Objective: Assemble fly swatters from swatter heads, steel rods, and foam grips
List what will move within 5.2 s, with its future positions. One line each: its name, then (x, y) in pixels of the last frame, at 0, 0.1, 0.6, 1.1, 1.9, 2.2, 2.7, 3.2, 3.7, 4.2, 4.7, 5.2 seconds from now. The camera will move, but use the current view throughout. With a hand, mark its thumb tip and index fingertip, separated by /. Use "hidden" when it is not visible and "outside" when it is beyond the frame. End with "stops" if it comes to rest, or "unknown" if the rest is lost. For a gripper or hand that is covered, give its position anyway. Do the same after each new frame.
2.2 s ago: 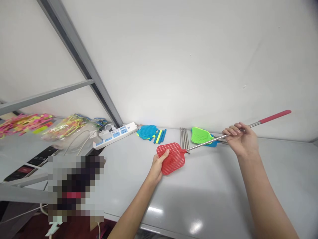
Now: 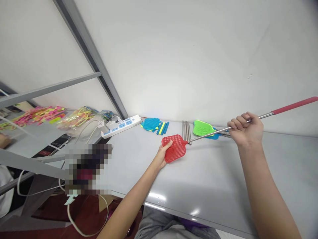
red fly swatter with steel rod and red grip: (227, 129) (227, 129) (228, 128) (227, 127) (226, 128) (225, 129) (226, 129) (226, 129) (224, 130) (220, 130) stops
right hand: (246, 114)/(250, 119) (247, 114)/(251, 119) (249, 113)/(252, 119) (249, 112)/(252, 119) (249, 108)/(250, 117) (248, 109)/(251, 120) (248, 111)/(251, 123) (250, 112)/(252, 123) (248, 112)/(249, 124) (244, 113)/(245, 124) stops

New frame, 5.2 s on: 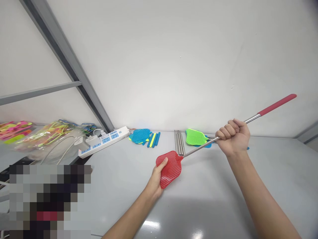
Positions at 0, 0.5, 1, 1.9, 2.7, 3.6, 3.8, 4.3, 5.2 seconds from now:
left hand: (168, 159)/(172, 157) (168, 159)/(172, 158) (169, 158)/(173, 157) (169, 158)/(174, 156) (169, 159)/(174, 157) (168, 159)/(173, 158) (168, 159)/(174, 158) (169, 159)/(174, 158) (169, 166)/(172, 165)

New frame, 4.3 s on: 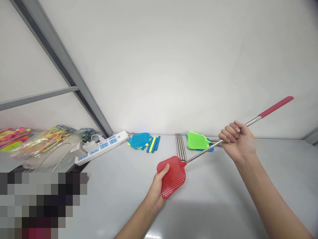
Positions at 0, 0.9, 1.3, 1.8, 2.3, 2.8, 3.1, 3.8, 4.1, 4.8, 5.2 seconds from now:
red fly swatter with steel rod and red grip: (218, 143) (215, 148) (214, 148) (210, 149) stops
left hand: (170, 165)/(176, 164) (170, 173)/(173, 172) (171, 172)/(175, 172) (170, 172)/(174, 172) (171, 172)/(174, 172) (170, 172)/(174, 172) (170, 171)/(174, 171) (169, 171)/(174, 171) (170, 171)/(174, 170) (170, 169)/(174, 169) (171, 168)/(174, 168)
right hand: (235, 122)/(240, 132) (235, 124)/(239, 137) (233, 125)/(235, 138) (226, 126)/(230, 139) (225, 127)/(229, 139) stops

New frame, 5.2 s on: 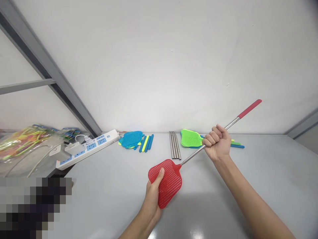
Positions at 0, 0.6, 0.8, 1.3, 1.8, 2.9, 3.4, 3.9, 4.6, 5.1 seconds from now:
right hand: (217, 126)/(220, 138) (215, 128)/(218, 140) (214, 128)/(217, 140) (214, 128)/(217, 140) (218, 124)/(215, 135) (232, 121)/(238, 131) (231, 122)/(238, 132) (231, 121)/(238, 131) (231, 120)/(237, 132) (226, 122)/(232, 134)

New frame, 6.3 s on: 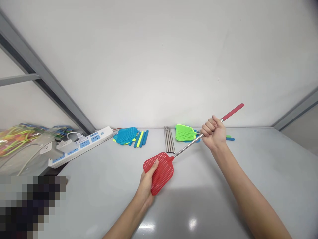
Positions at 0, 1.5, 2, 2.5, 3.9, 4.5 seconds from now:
red fly swatter with steel rod and red grip: (193, 141) (191, 144) (191, 144) (190, 145) (188, 146) (188, 147)

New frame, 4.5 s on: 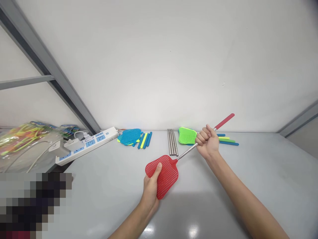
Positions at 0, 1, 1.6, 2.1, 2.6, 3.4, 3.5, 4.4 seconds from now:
red fly swatter with steel rod and red grip: (191, 149) (189, 149) (189, 149) (188, 150) (188, 150) (187, 152) stops
right hand: (208, 125)/(211, 137) (205, 127)/(207, 138) (204, 127)/(206, 139) (203, 128)/(206, 140) (202, 129)/(205, 140) (200, 130)/(203, 142) (200, 130)/(203, 142) unknown

